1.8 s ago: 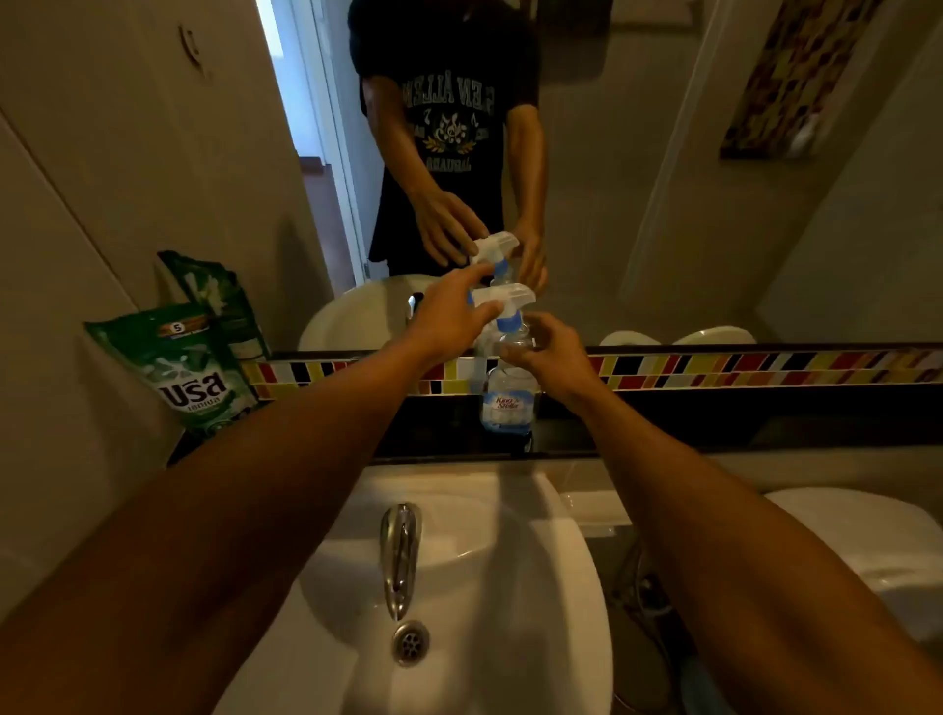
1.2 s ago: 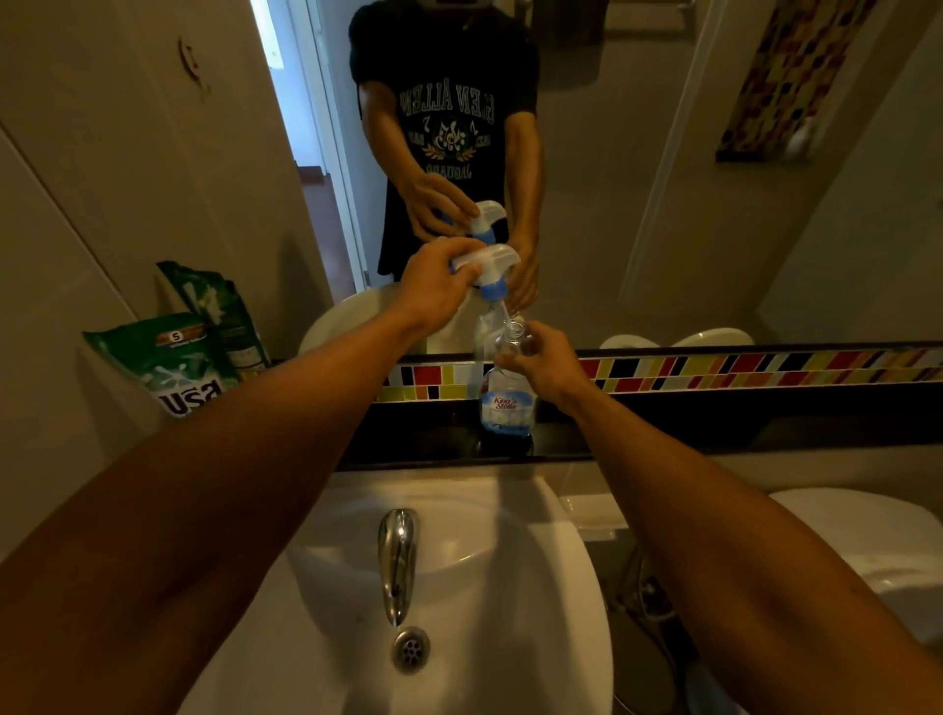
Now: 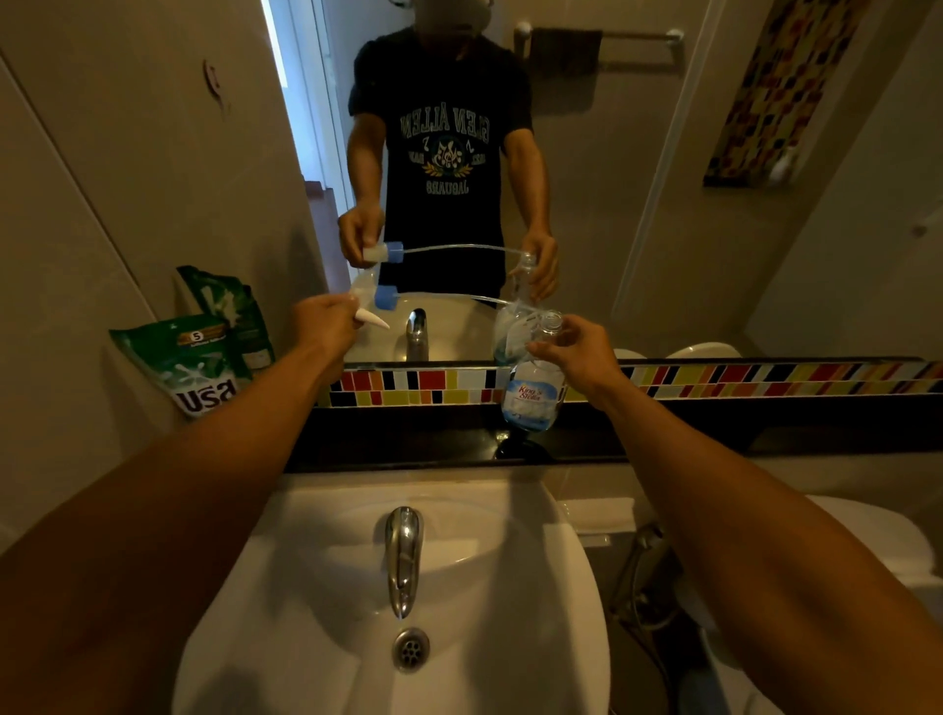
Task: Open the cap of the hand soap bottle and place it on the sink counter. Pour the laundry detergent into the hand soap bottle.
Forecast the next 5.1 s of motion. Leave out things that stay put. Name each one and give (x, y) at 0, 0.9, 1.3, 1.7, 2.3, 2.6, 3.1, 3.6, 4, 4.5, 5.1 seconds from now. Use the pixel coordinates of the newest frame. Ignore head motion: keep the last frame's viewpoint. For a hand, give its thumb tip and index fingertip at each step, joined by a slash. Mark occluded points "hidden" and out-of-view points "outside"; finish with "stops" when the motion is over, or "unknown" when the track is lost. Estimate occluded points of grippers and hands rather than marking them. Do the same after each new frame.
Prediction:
white and blue spray nozzle: (370, 296) (388, 410) (385, 422) (386, 423) (392, 422) (392, 422) (392, 422) (392, 422) (392, 422) hidden hidden
clear bottle with blue label: (535, 380) (479, 395) (460, 398) stops
green detergent pouch: (193, 369) (193, 369) (193, 369) (193, 369) (193, 369) (194, 384) (199, 380) (208, 384) (260, 381) (360, 386) (395, 380)
left hand: (355, 301)/(361, 303) (382, 420)/(380, 417) (379, 429)/(382, 425) (381, 440)/(383, 436) (302, 424)/(281, 415) (214, 416)/(189, 396) (161, 391)/(151, 376) (158, 406)/(167, 399) (211, 379)/(220, 381) (312, 367)/(321, 365) (348, 359)/(354, 319)
right hand: (532, 349)/(540, 332) (472, 367)/(474, 344) (456, 370)/(460, 345) (461, 391)/(472, 350) (396, 404)/(394, 391) (304, 394)/(301, 370) (247, 377)/(243, 360) (255, 380)/(248, 384) (311, 384)/(303, 384) (397, 399)/(399, 381) (400, 415)/(438, 358)

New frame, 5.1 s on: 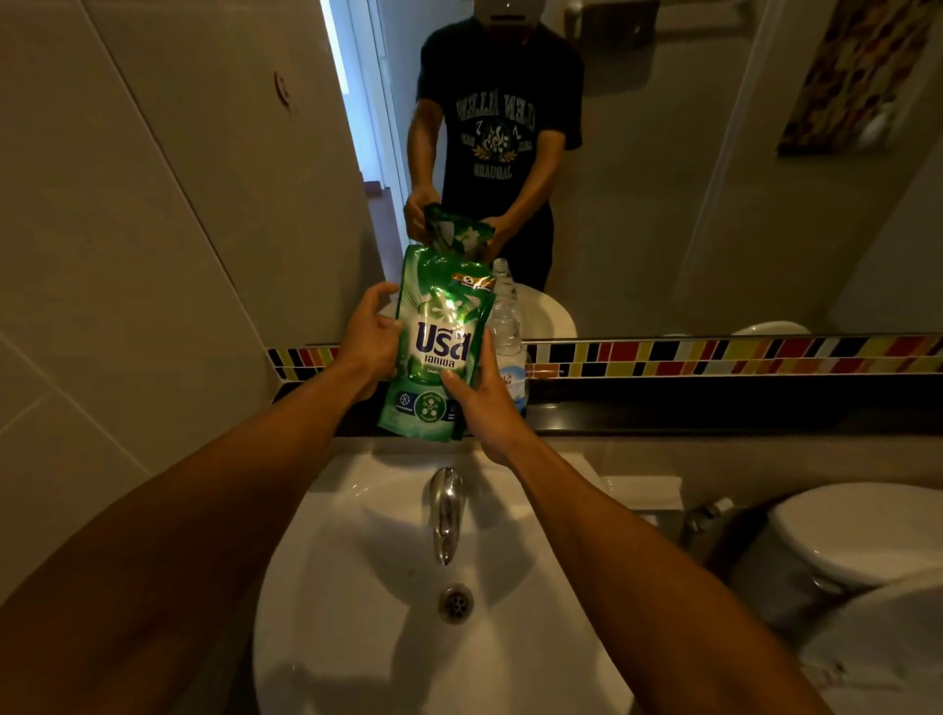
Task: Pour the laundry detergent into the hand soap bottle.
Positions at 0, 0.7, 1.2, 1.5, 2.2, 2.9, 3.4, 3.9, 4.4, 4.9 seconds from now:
green detergent pouch: (438, 343) (437, 332) (436, 330) (434, 329) (434, 329) (430, 326) (427, 324) stops
left hand: (396, 324)/(401, 288) (405, 304)/(415, 272) (407, 297)/(421, 266) (409, 297)/(421, 266) (407, 294)/(419, 263) (403, 293)/(416, 262) (399, 291)/(415, 259) (400, 286)/(417, 256) stops
right hand: (442, 375)/(478, 324) (433, 356)/(470, 316) (435, 358)/(472, 319) (437, 359)/(469, 320) (437, 356)/(466, 323) (432, 355)/(462, 323) (428, 354)/(456, 321) (426, 350)/(456, 319) stops

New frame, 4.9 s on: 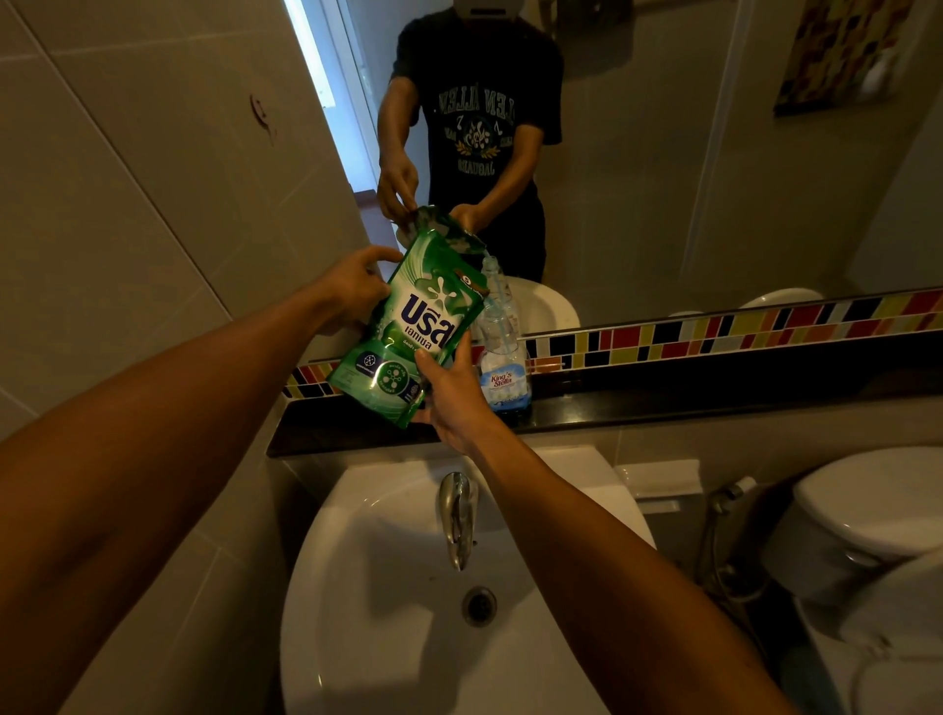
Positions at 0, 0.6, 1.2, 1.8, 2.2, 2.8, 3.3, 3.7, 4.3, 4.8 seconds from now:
green detergent pouch: (414, 327) (413, 325) (410, 324) (423, 335) (438, 350) (436, 361) (368, 360) (296, 368) (278, 378) (277, 372)
left hand: (387, 293)/(400, 259) (384, 293)/(398, 259) (383, 289)/(399, 254) (392, 305)/(400, 273) (399, 333)/(408, 321) (402, 367)/(403, 357) (338, 373)/(339, 364) (268, 382)/(268, 376) (259, 398)/(253, 386) (322, 417)/(315, 414)
right hand: (413, 356)/(438, 323) (414, 355)/(440, 321) (411, 354)/(442, 319) (421, 369)/(451, 333) (450, 365)/(475, 344) (482, 362)/(473, 363) (424, 356)/(415, 355) (353, 363)/(344, 363) (333, 370)/(326, 369) (384, 389)/(397, 371)

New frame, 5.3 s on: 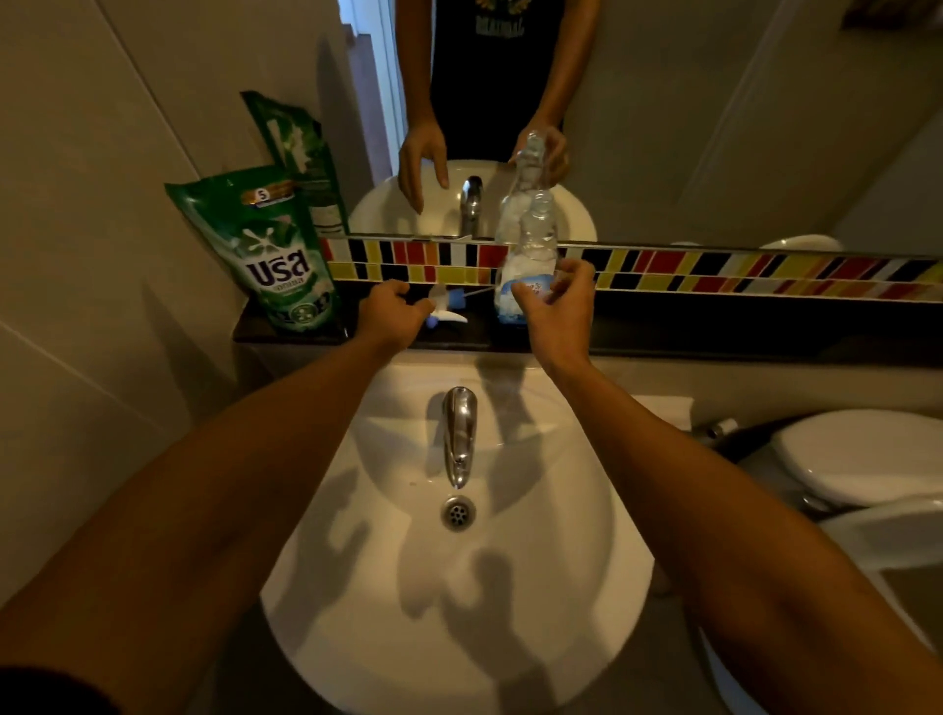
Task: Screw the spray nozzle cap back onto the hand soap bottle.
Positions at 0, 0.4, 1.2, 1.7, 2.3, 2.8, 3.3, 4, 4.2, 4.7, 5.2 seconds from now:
white and blue spray nozzle: (442, 301) (446, 297) (409, 264) (361, 147) (354, 98) (472, 153) (478, 172) (449, 145) (445, 144) (437, 138) (432, 145)
clear bottle with blue label: (528, 274) (528, 278) (558, 296) (584, 338) (565, 355) (527, 346) (511, 337) (493, 328) (491, 326) (483, 322) (485, 319)
left hand: (429, 298)/(402, 285) (454, 296)/(429, 296) (415, 271)/(400, 267) (370, 158)/(348, 135) (368, 120)/(344, 80) (465, 182)/(461, 117) (465, 204)/(467, 141) (477, 173)/(434, 109) (456, 180)/(433, 110) (451, 173)/(430, 107) (462, 175)/(430, 114)
right hand: (516, 286)/(555, 262) (520, 255)/(542, 221) (551, 267)/(558, 246) (560, 308)/(574, 287) (538, 325)/(556, 294) (493, 304)/(510, 271) (471, 286)/(493, 250) (448, 272)/(468, 242) (439, 265)/(467, 237) stops

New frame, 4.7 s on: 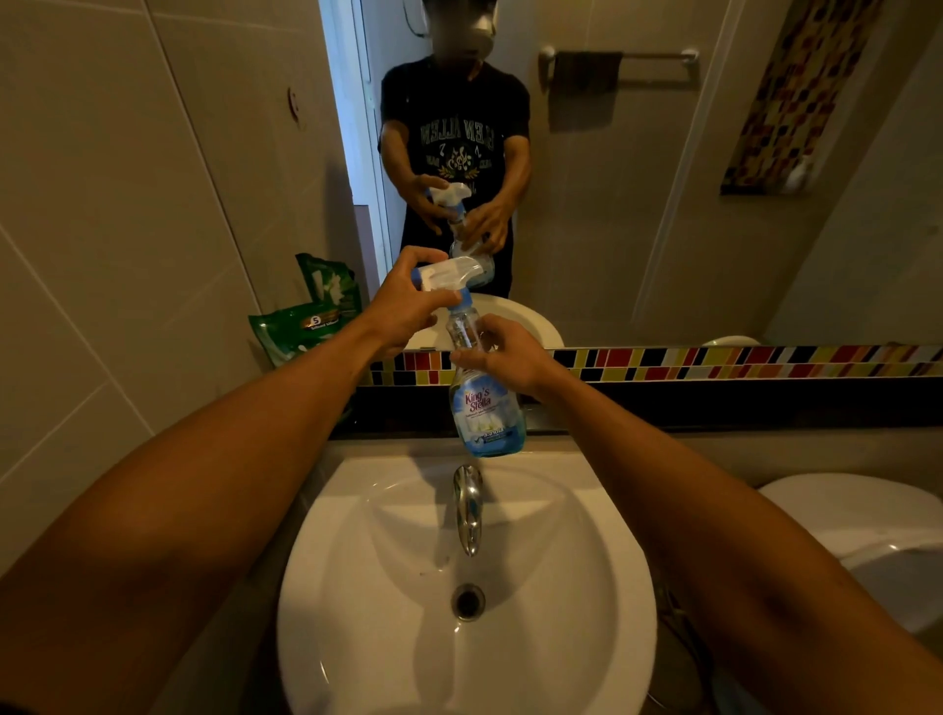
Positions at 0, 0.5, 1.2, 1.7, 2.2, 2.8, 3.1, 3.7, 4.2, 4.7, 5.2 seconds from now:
white and blue spray nozzle: (452, 279) (450, 283) (456, 280) (457, 279) (452, 279) (449, 280) (448, 282) (455, 282) (471, 291) (497, 302) (555, 308)
clear bottle with blue label: (485, 401) (485, 400) (484, 398) (486, 398) (481, 397) (477, 400) (477, 399) (478, 400) (489, 411) (508, 398) (553, 377)
left hand: (462, 298)/(447, 261) (469, 299)/(446, 265) (464, 301)/(451, 262) (465, 297)/(451, 263) (470, 296)/(447, 261) (465, 301)/(443, 265) (469, 300)/(443, 266) (472, 304)/(451, 266) (484, 310)/(470, 275) (504, 327)/(484, 272) (518, 391)/(515, 370)
right hand: (451, 355)/(465, 338) (451, 356)/(465, 342) (454, 351)/(466, 337) (453, 351)/(468, 341) (448, 352)/(464, 341) (445, 354)/(460, 344) (444, 354)/(460, 343) (450, 358)/(463, 347) (472, 370)/(468, 351) (492, 370)/(498, 354) (547, 359)/(550, 334)

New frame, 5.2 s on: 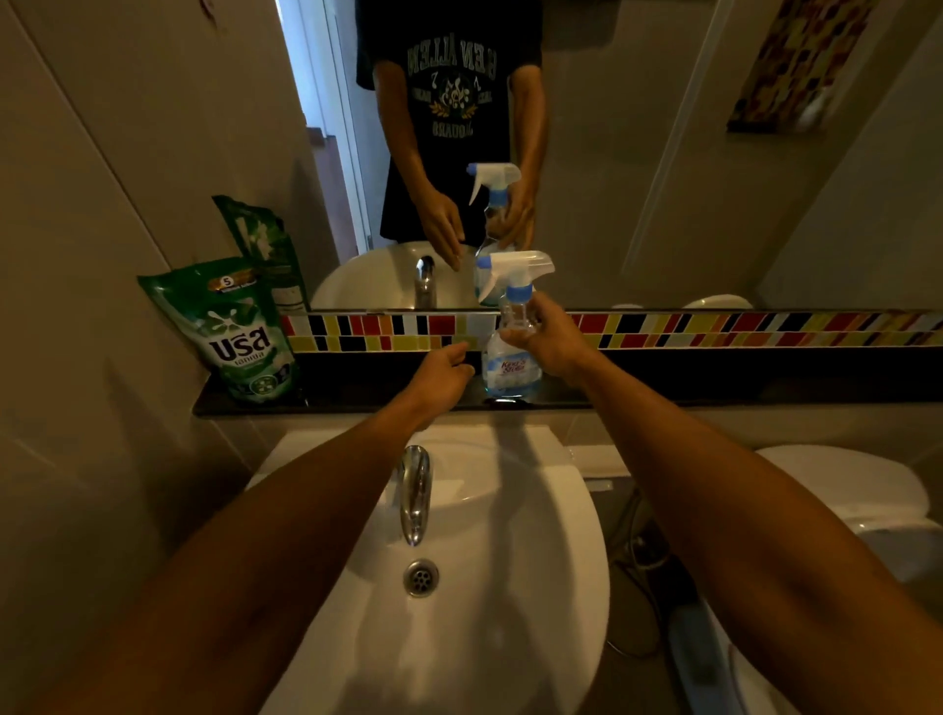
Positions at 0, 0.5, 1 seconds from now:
white and blue spray nozzle: (516, 273) (535, 269) (534, 266)
clear bottle with blue label: (511, 354) (532, 346) (529, 341)
left hand: (470, 369)/(470, 344) (509, 369)/(512, 344) (513, 361)/(511, 341)
right hand: (504, 334)/(511, 302) (526, 324)/(536, 303) (534, 336)/(540, 312)

